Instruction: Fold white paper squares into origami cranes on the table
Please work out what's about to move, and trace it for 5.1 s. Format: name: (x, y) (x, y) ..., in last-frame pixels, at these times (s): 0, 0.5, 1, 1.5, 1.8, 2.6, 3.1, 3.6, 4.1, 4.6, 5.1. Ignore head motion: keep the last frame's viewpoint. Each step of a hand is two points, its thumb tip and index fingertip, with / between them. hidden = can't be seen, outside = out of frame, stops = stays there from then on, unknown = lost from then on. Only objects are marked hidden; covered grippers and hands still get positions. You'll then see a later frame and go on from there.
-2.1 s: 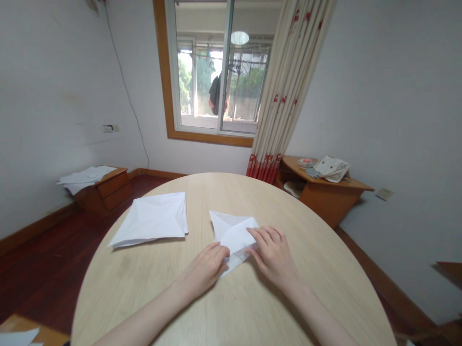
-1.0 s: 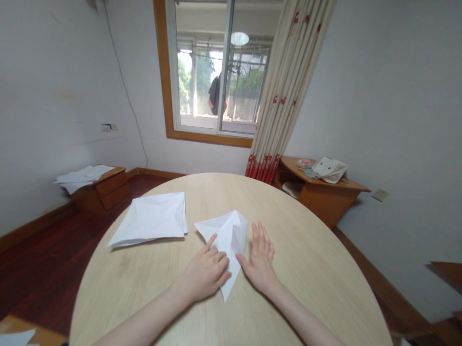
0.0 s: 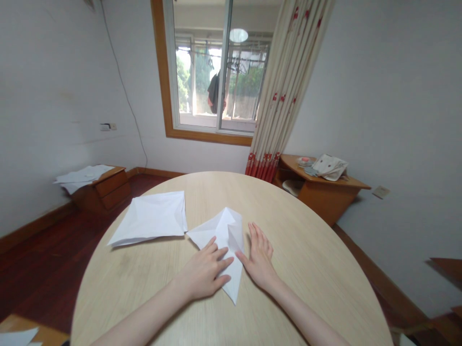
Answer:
white origami paper square: (223, 243) (223, 243) (223, 242) (223, 242) (223, 243) (224, 242) (223, 242) (229, 238) (230, 237) (231, 236) (229, 233)
left hand: (231, 277)/(235, 260) (229, 276)/(234, 260) (230, 275)/(234, 260) (228, 274)/(234, 261) (227, 273)/(234, 262) (227, 272)/(234, 260) (226, 269)/(232, 259) (233, 274)/(227, 257) (224, 279)/(235, 263) (217, 287)/(239, 263) (214, 264)/(232, 245)
right hand: (240, 248)/(249, 224) (240, 248)/(244, 226) (245, 251)/(249, 259) (245, 260)/(248, 269) (244, 270)/(247, 279) (241, 302)/(248, 302) (239, 298)/(245, 300) (238, 258)/(234, 259) (249, 251)/(237, 245) (250, 255)/(241, 252) (246, 251)/(242, 254)

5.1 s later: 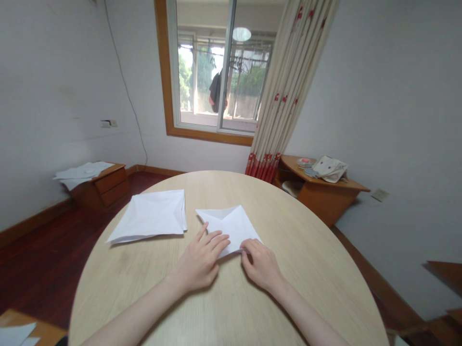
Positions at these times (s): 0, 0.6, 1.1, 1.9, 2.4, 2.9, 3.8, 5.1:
left hand: (213, 263)/(232, 244) (213, 241)/(215, 218) (211, 237)/(205, 215) (215, 243)/(216, 220) (215, 244)/(216, 223) (215, 245)/(215, 224) (216, 243)/(216, 223) (215, 243)/(217, 219)
right hand: (245, 251)/(241, 253) (239, 252)/(232, 248) (234, 259)/(227, 253) (233, 260)/(225, 254) (232, 262)/(223, 251) (232, 263)/(224, 252) (242, 266)/(220, 261) (243, 275)/(243, 288)

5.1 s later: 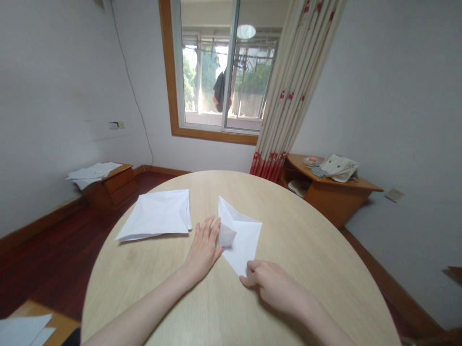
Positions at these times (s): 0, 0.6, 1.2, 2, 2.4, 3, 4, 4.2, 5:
left hand: (220, 243)/(221, 219) (224, 245)/(220, 218) (206, 229)/(216, 225) (212, 278)/(219, 237) (203, 268)/(220, 241) (205, 264)/(223, 250) (213, 237)/(216, 224) (215, 237)/(217, 222) (220, 239)/(221, 224)
right hand: (247, 276)/(248, 289) (246, 253)/(235, 247) (249, 248)/(241, 242) (248, 260)/(243, 244) (254, 291)/(241, 247) (265, 271)/(244, 255) (262, 243)/(259, 243) (262, 242)/(255, 238) (247, 249)/(238, 233)

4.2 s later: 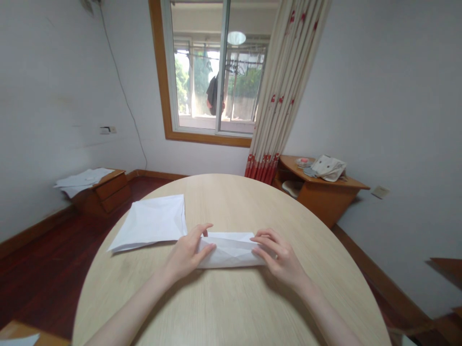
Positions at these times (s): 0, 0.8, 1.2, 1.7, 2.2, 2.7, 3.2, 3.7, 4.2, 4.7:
left hand: (211, 243)/(212, 228) (216, 244)/(217, 229) (224, 257)/(225, 239) (224, 262)/(228, 246) (225, 265)/(227, 246) (222, 266)/(226, 244) (210, 264)/(218, 244) (203, 264)/(211, 242) (202, 264)/(209, 239) (216, 269)/(214, 233)
right hand: (257, 246)/(250, 242) (243, 253)/(233, 237) (236, 255)/(230, 243) (232, 261)/(229, 247) (229, 266)/(229, 245) (232, 266)/(228, 245) (244, 269)/(240, 244) (257, 276)/(255, 238) (250, 269)/(247, 238) (241, 267)/(242, 236)

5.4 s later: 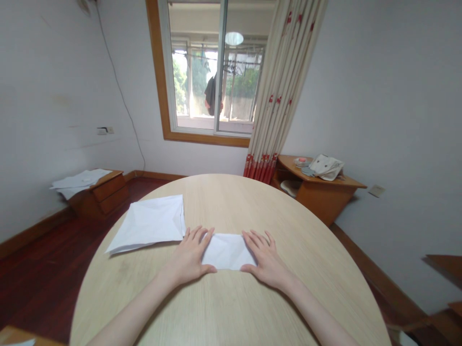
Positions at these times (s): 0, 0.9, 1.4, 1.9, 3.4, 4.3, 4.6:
white origami paper square: (228, 252) (229, 245) (231, 246) (228, 256) (232, 265) (229, 257) (228, 257)
left hand: (216, 270)/(215, 230) (216, 250)/(216, 221) (212, 248)/(218, 226) (204, 247)/(214, 230) (218, 270)/(226, 256) (220, 306)/(227, 257) (214, 303)/(226, 258)
right hand: (239, 267)/(239, 234) (243, 251)/(244, 224) (254, 247)/(245, 228) (257, 246)/(247, 234) (234, 268)/(237, 249) (237, 259)/(230, 250) (237, 259)/(229, 249)

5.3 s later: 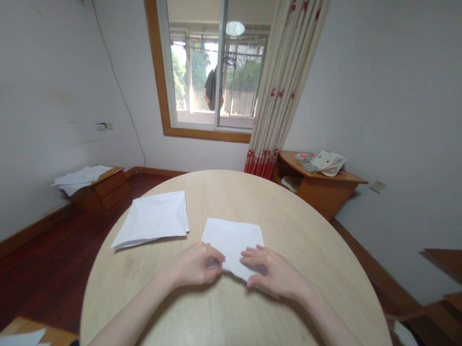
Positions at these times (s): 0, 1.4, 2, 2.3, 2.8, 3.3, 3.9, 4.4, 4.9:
left hand: (219, 270)/(224, 273) (219, 243)/(224, 239) (227, 250)/(228, 232) (227, 251)/(229, 232) (226, 256)/(230, 234) (232, 265)/(229, 239) (232, 267)/(232, 242) (227, 267)/(229, 242) (216, 271)/(222, 242)
right hand: (242, 284)/(238, 261) (257, 254)/(245, 238) (247, 251)/(237, 235) (243, 253)/(238, 232) (237, 257)/(234, 234) (238, 255)/(232, 238) (235, 261)/(232, 241) (237, 266)/(233, 243) (248, 264)/(244, 241)

